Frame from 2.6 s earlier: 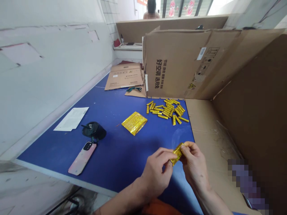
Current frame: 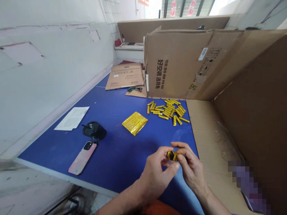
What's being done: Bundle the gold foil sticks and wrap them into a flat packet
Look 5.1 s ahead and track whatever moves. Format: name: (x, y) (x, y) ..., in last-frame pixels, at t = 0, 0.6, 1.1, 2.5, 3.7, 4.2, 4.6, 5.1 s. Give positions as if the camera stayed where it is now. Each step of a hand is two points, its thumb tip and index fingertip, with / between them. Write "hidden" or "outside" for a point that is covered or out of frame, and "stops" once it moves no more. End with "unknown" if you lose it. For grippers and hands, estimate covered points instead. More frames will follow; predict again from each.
folded gold foil stick: (172, 156) (171, 155) (170, 159) (168, 159) (171, 151) (172, 148) (172, 145) (171, 145)
left hand: (175, 162)/(176, 153) (169, 157)/(171, 145) (170, 155)/(173, 143) (171, 149)/(174, 151) (168, 147)/(168, 148) (166, 146)/(165, 144) (165, 146)/(160, 138) (165, 146)/(165, 148)
right hand: (179, 155)/(176, 159) (175, 157)/(169, 159) (174, 155)/(171, 154) (175, 148)/(174, 149) (176, 149)/(173, 149) (177, 148)/(175, 144) (179, 148)/(178, 143) (176, 148)/(177, 140)

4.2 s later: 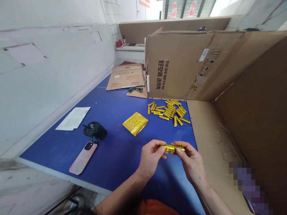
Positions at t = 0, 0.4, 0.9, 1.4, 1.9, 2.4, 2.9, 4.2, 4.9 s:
left hand: (167, 146)/(165, 144) (165, 146)/(160, 138) (166, 147)/(166, 148) (166, 147)/(164, 150) (165, 145)/(162, 147) (168, 148)/(166, 145) (168, 149)/(166, 147) (167, 147)/(164, 146) (165, 149)/(163, 146)

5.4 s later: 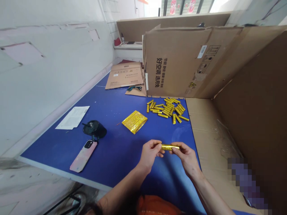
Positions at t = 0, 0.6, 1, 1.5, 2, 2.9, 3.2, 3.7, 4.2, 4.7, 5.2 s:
folded gold foil stick: (169, 147) (170, 148) (169, 147) (168, 150) (167, 151) (158, 122) (158, 122) (160, 117) stops
paper-backed gold foil sheet: (135, 121) (135, 121) (135, 121) (135, 121) (135, 121) (135, 121) (135, 121) (135, 121) (134, 121) (136, 126) (155, 151)
left hand: (164, 145)/(162, 143) (164, 146)/(163, 146) (165, 147)/(163, 144) (164, 148)/(162, 147) (163, 149)/(161, 147) (144, 146)/(145, 147) (138, 134)/(140, 131) (137, 133)/(138, 129) (134, 131)/(136, 130) (132, 126)/(132, 128) (145, 143)/(143, 143)
right hand: (172, 148)/(172, 145) (173, 147)/(172, 145) (174, 148)/(173, 145) (173, 151)/(172, 148) (171, 153)/(170, 149) (164, 128)/(164, 128) (162, 135)/(162, 136) (158, 128)/(158, 124) (160, 131)/(160, 129) (161, 131)/(162, 129) (161, 141)/(158, 144)

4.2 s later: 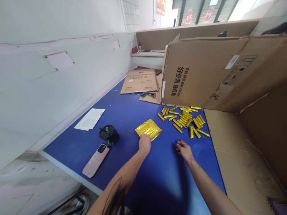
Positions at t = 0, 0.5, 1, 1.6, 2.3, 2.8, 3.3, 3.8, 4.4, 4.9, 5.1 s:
paper-backed gold foil sheet: (148, 130) (152, 136) (173, 170) (175, 172) (176, 165) (175, 163) (173, 162) (174, 165) (174, 164) (173, 164) (173, 161)
left hand: (148, 140)/(150, 140) (148, 136)/(148, 138) (161, 157)/(159, 157) (172, 188)/(173, 174) (166, 161)/(168, 161) (163, 161)/(165, 158) (161, 163)/(162, 159) (162, 166)/(166, 160) (164, 159)/(160, 153) (164, 157)/(163, 158) (164, 156)/(163, 156)
right hand: (177, 144)/(176, 142) (178, 145)/(179, 142) (181, 159)/(176, 161) (183, 168)/(182, 168) (184, 166)/(184, 169) (182, 163)/(184, 167) (183, 161)/(184, 167) (181, 160)/(181, 165) (183, 164)/(183, 165) (183, 161)/(183, 164) (184, 159)/(182, 161)

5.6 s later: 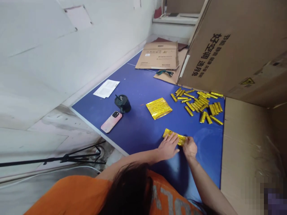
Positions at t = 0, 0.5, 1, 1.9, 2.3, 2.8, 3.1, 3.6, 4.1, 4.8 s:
left hand: (178, 149)/(179, 138) (177, 156)/(178, 141) (176, 153)/(175, 138) (178, 154)/(178, 139) (173, 151)/(173, 136) (172, 150)/(173, 136) (176, 152)/(174, 136) (175, 154)/(177, 139) (171, 149)/(173, 135) (168, 141)/(174, 136)
right hand: (187, 138)/(185, 138) (186, 137)/(188, 135) (172, 147)/(176, 138) (176, 146)/(180, 138) (178, 145)/(186, 139) (171, 149)/(177, 139) (177, 150)/(181, 141) (176, 150)/(181, 141) (174, 143)/(180, 136) (181, 145)/(180, 136)

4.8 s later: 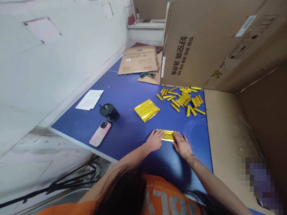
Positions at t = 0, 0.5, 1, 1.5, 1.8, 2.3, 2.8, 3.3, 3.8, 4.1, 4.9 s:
left hand: (161, 141)/(166, 134) (162, 130)/(160, 131) (172, 144)/(170, 131) (170, 142)/(172, 133) (170, 142)/(170, 131) (164, 139)/(159, 127) (177, 145)/(176, 131) (167, 140)/(165, 129) (163, 138)/(166, 130) (166, 140)/(165, 128) (174, 144)/(172, 131)
right hand: (174, 142)/(172, 133) (178, 131)/(177, 133) (176, 130)/(177, 129) (159, 139)/(162, 129) (162, 138)/(166, 129) (169, 138)/(173, 130) (172, 140)/(172, 131) (172, 138)/(176, 130) (156, 138)/(160, 128) (171, 141)/(172, 132) (171, 141)/(172, 132)

